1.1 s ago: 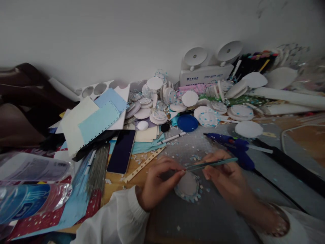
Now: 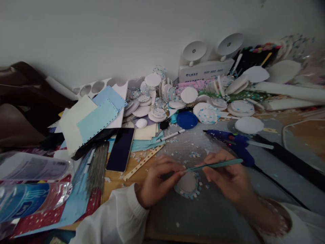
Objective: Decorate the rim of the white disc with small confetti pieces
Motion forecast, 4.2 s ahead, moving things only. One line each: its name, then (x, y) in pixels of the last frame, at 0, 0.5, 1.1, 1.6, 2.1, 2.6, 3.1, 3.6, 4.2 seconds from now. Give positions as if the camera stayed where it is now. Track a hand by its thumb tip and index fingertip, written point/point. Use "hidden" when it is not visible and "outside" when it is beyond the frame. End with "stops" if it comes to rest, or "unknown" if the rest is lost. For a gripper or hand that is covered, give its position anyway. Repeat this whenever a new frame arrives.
white disc with confetti rim: (187, 184) (187, 184) (187, 184) (187, 184) (211, 175) (186, 186) stops
teal tweezers: (214, 165) (210, 160) (182, 186) (178, 200) (166, 185) (164, 187) (166, 189) (168, 196) (172, 201)
blue hot glue gun: (233, 140) (233, 140) (233, 140) (233, 140) (233, 140) (233, 140) (234, 139) (227, 152) (227, 157)
left hand: (185, 173)/(188, 174) (184, 175)/(187, 175) (181, 179)/(182, 188) (177, 170)/(180, 182) (162, 158)/(164, 169) (168, 162)/(167, 175) (174, 164)/(169, 177) (180, 170)/(173, 186) (186, 178)/(175, 193)
right hand: (205, 167)/(209, 170) (205, 161)/(208, 164) (196, 204)/(185, 202) (199, 166)/(204, 179) (224, 164)/(222, 174) (219, 174)/(218, 179) (236, 147)/(240, 148) (217, 160)/(229, 166) (218, 165)/(231, 173)

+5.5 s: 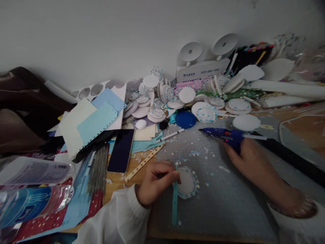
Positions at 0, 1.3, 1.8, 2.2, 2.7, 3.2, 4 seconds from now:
teal tweezers: (175, 195) (221, 154) (209, 153) (204, 155) (203, 155) (200, 156) (196, 158)
left hand: (180, 172)/(180, 188) (176, 165)/(174, 172) (182, 173)/(179, 182) (184, 174)/(179, 184) (183, 175)/(179, 185) (183, 175)/(177, 185) (186, 177)/(178, 187)
right hand: (225, 143)/(230, 144) (207, 154)/(207, 154) (200, 157)/(201, 158) (195, 160)/(197, 162) (195, 161)/(196, 161) (191, 162)/(194, 163) (190, 161)/(193, 165)

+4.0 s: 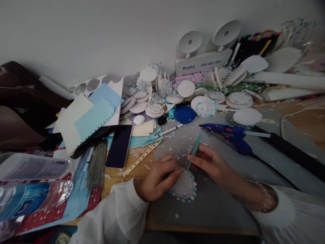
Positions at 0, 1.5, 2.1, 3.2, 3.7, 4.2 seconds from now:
white disc with confetti rim: (184, 184) (183, 169) (184, 165) (186, 161) (185, 162) (183, 164)
teal tweezers: (193, 152) (202, 152) (204, 156) (209, 151) (208, 156) (205, 164)
left hand: (182, 171)/(174, 181) (162, 157)/(171, 158) (175, 162)/(173, 168) (172, 157)/(173, 161) (172, 156)/(172, 162) (171, 157)/(170, 165)
right hand: (187, 156)/(190, 159) (191, 163)/(194, 162) (193, 165)/(196, 167) (196, 159)/(197, 159) (195, 163)/(196, 163) (196, 167)/(195, 168)

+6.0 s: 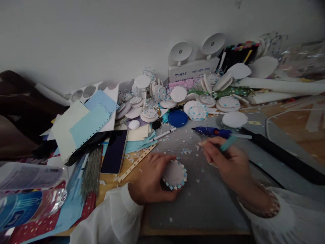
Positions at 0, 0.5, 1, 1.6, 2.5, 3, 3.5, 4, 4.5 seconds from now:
white disc with confetti rim: (174, 174) (180, 185) (177, 182) (177, 182) (177, 182) (174, 181) (175, 190) stops
teal tweezers: (224, 146) (199, 162) (193, 160) (198, 161) (203, 149) (202, 150) (196, 155) (197, 155) (197, 166)
left hand: (177, 190)/(178, 159) (186, 175)/(185, 169) (159, 169)/(162, 170) (93, 157)/(95, 157) (180, 209)/(178, 165) (179, 198)/(174, 169) (180, 220)/(176, 170) (158, 157)/(160, 165) (169, 166)/(170, 166)
right hand: (203, 144)/(202, 148) (185, 166)/(192, 173) (182, 163)/(189, 169) (186, 160)/(195, 170) (190, 149)/(189, 149) (190, 150)/(191, 148) (187, 155)/(187, 155) (185, 155)/(187, 157) (187, 167)/(192, 168)

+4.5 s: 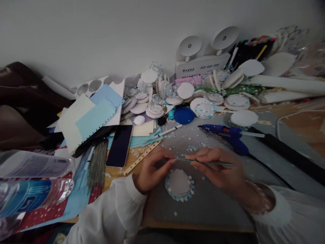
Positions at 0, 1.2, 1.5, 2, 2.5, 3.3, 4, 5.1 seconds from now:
teal tweezers: (205, 162) (210, 154) (195, 177) (156, 169) (158, 174) (166, 184) (166, 185) (165, 179)
blue hot glue gun: (227, 134) (227, 134) (227, 134) (227, 134) (231, 131) (220, 149) (220, 150) (228, 132)
left hand: (176, 161)/(176, 162) (176, 161)/(178, 163) (172, 159)/(176, 167) (162, 151)/(161, 163) (166, 154)/(163, 167) (179, 168)/(171, 182) (179, 169)/(171, 183) (171, 161)/(174, 173)
right hand: (194, 163)/(200, 164) (200, 156)/(207, 157) (196, 179)/(189, 181) (213, 168)/(206, 167) (227, 137)/(232, 140) (211, 156)/(222, 163) (211, 157)/(223, 165) (232, 147)/(237, 141)

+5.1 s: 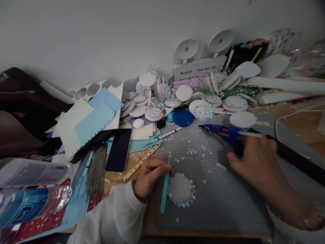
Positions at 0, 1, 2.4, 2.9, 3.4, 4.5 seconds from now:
white disc with confetti rim: (181, 190) (181, 190) (183, 176) stops
teal tweezers: (166, 185) (194, 159) (217, 150) (216, 151) (215, 150) (208, 150)
left hand: (171, 166)/(175, 178) (177, 178)/(178, 169) (188, 199)/(181, 159) (187, 197)/(182, 159) (189, 197)/(182, 159) (189, 200)/(182, 160)
right hand: (233, 150)/(237, 143) (192, 160)/(188, 161) (206, 152)/(213, 151) (204, 153)/(212, 155) (203, 152)/(209, 156) (201, 152)/(205, 153)

